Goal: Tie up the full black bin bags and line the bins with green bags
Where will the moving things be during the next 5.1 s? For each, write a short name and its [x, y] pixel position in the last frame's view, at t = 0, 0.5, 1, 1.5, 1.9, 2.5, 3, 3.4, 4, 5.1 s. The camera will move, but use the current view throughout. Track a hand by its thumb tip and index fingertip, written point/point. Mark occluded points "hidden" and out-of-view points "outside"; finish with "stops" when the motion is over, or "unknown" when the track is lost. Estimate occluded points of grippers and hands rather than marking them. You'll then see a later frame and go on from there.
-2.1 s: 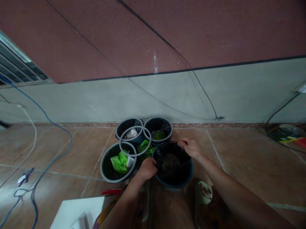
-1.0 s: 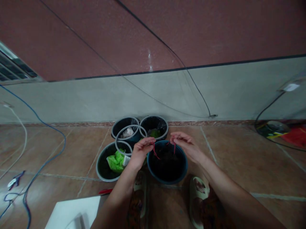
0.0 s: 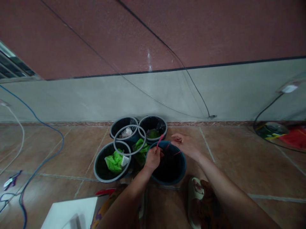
black bin bag with red drawstring: [169, 163] [168, 164] [167, 167] [168, 171] [167, 168] [168, 168] [170, 166] [167, 165] [167, 165] [166, 168]
left hand: [159, 149]/[163, 152] [158, 147]/[160, 150] [161, 150]/[165, 148] [172, 161]/[173, 165] [165, 151]/[168, 158] [163, 154]/[168, 155] [165, 151]/[168, 152] [156, 154]/[157, 157] unknown
right hand: [172, 143]/[170, 140] [170, 147]/[174, 156] [166, 154]/[173, 163] [169, 144]/[171, 150] [169, 154]/[169, 156] [167, 153]/[161, 154] [167, 151]/[164, 153] [178, 151]/[175, 154] [181, 151]/[178, 155] [169, 156]/[164, 157]

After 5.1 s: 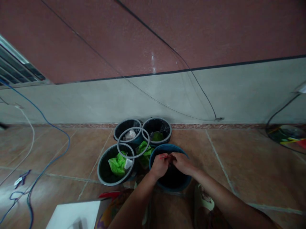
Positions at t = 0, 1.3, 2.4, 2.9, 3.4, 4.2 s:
black bin bag with red drawstring: [171, 174] [174, 174] [172, 170] [170, 168] [174, 168] [191, 135]
left hand: [169, 160]/[173, 163] [167, 156]/[168, 159] [166, 166]/[168, 168] [167, 168]/[167, 159] [170, 159]/[174, 161] [179, 149]/[182, 144]
right hand: [174, 160]/[169, 161] [171, 156]/[168, 160] [176, 169]/[173, 162] unknown

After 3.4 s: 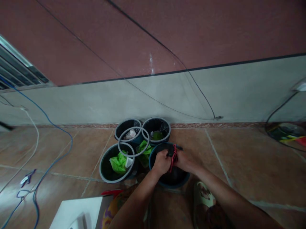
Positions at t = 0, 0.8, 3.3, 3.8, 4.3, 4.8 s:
black bin bag with red drawstring: [172, 165] [189, 134] [179, 132] stops
green bin bag: hidden hidden [149, 144] [163, 144] [182, 144] [185, 160]
left hand: [168, 157]/[173, 159] [176, 147]/[179, 142] unknown
right hand: [173, 161]/[170, 156] [187, 121]/[185, 122] [152, 138]/[151, 144] unknown

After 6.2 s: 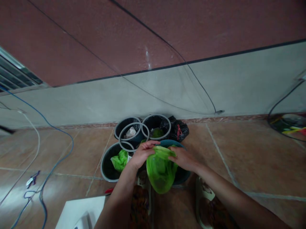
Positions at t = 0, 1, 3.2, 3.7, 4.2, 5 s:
green bin bag: [161, 169] [170, 167] [169, 167] [169, 167] [167, 167] [168, 165]
left hand: [156, 153]/[160, 144] [152, 153]/[148, 149] [154, 157]/[153, 153] [160, 158]/[156, 147] [161, 150]/[163, 150] [156, 145]/[158, 145]

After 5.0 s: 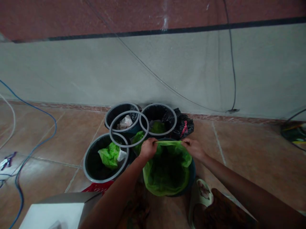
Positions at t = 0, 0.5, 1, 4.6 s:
left hand: [156, 143]/[159, 143] [153, 139]/[154, 142] [147, 155]/[149, 155] unknown
right hand: [182, 142]/[180, 145] [177, 139]/[177, 142] [187, 151]/[182, 149] [196, 184]/[200, 187]

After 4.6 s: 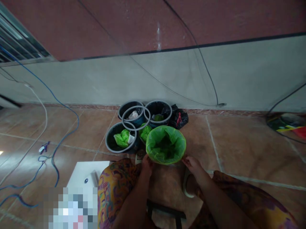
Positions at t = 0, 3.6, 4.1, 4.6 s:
right hand: [184, 155]/[187, 156] [166, 149]/[166, 147] unknown

